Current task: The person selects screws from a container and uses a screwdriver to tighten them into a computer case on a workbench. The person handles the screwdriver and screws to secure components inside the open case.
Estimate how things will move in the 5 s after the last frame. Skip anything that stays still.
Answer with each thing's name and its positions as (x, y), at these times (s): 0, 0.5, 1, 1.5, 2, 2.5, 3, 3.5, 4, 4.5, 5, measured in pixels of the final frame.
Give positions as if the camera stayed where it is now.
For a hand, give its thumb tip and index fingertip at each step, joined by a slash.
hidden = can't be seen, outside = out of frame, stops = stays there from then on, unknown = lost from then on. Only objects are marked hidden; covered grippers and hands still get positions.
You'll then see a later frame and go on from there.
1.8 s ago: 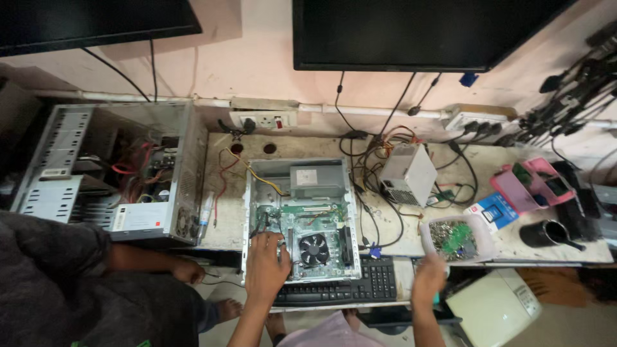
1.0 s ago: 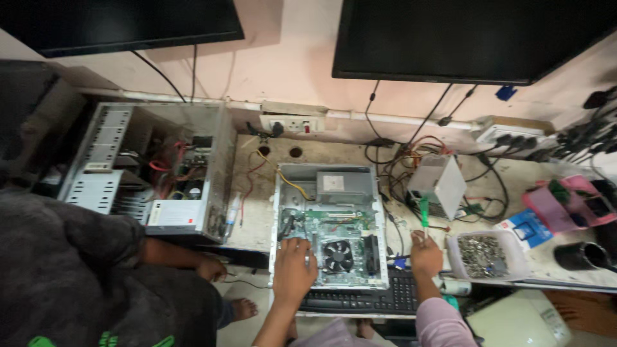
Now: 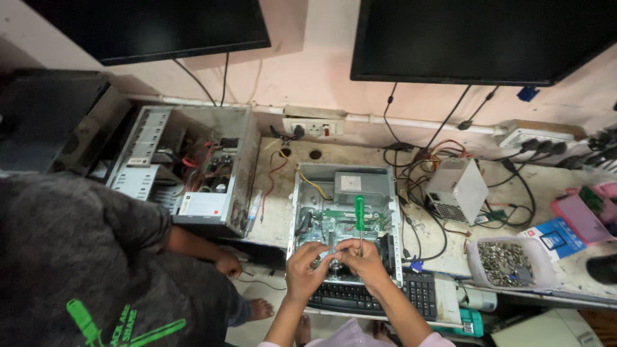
green-handled screwdriver: (360, 222) (348, 215) (356, 204) (379, 216) (370, 218) (368, 215) (372, 214) (333, 189) (321, 190) stops
left hand: (331, 256)/(326, 247) (329, 252)/(326, 246) (329, 249)/(326, 245) (332, 249)/(328, 247) (333, 251)/(330, 248) (333, 249)/(327, 246) (324, 248)/(318, 237) (329, 254)/(326, 252) stops
right hand: (337, 255)/(338, 251) (334, 249)/(332, 249) (354, 226)/(346, 225) (365, 227)/(364, 218) (358, 230)/(356, 222) (357, 228)/(350, 222) (359, 225)/(353, 218) (329, 197)/(326, 194) (319, 196)/(316, 194) stops

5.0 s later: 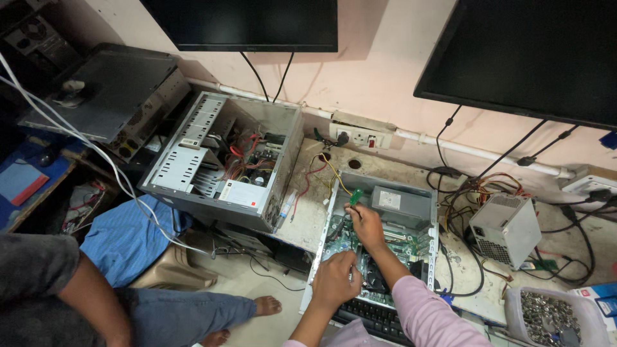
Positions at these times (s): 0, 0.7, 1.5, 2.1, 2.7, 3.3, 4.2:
green-handled screwdriver: (352, 204) (348, 205) (344, 186) (354, 194) (351, 195) (349, 202) (347, 197)

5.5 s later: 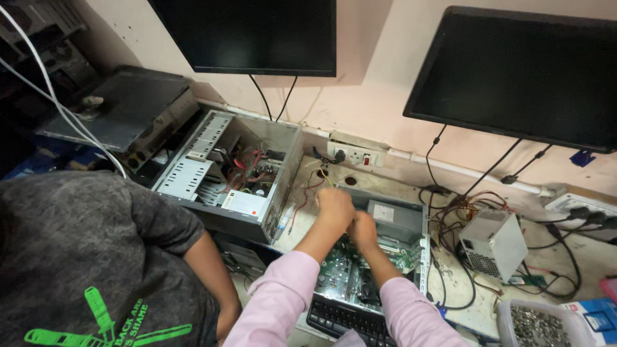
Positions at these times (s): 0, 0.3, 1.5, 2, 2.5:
green-handled screwdriver: hidden hidden (487, 242) (544, 335) (454, 302)
left hand: (347, 209)/(341, 208) (346, 211)/(339, 212) (319, 271)/(326, 257) (322, 272)/(317, 245) (315, 263)/(312, 249)
right hand: (346, 224)/(346, 221) (346, 225)/(347, 221) (498, 239)/(493, 232) (524, 329)/(520, 328) (452, 300)/(451, 292)

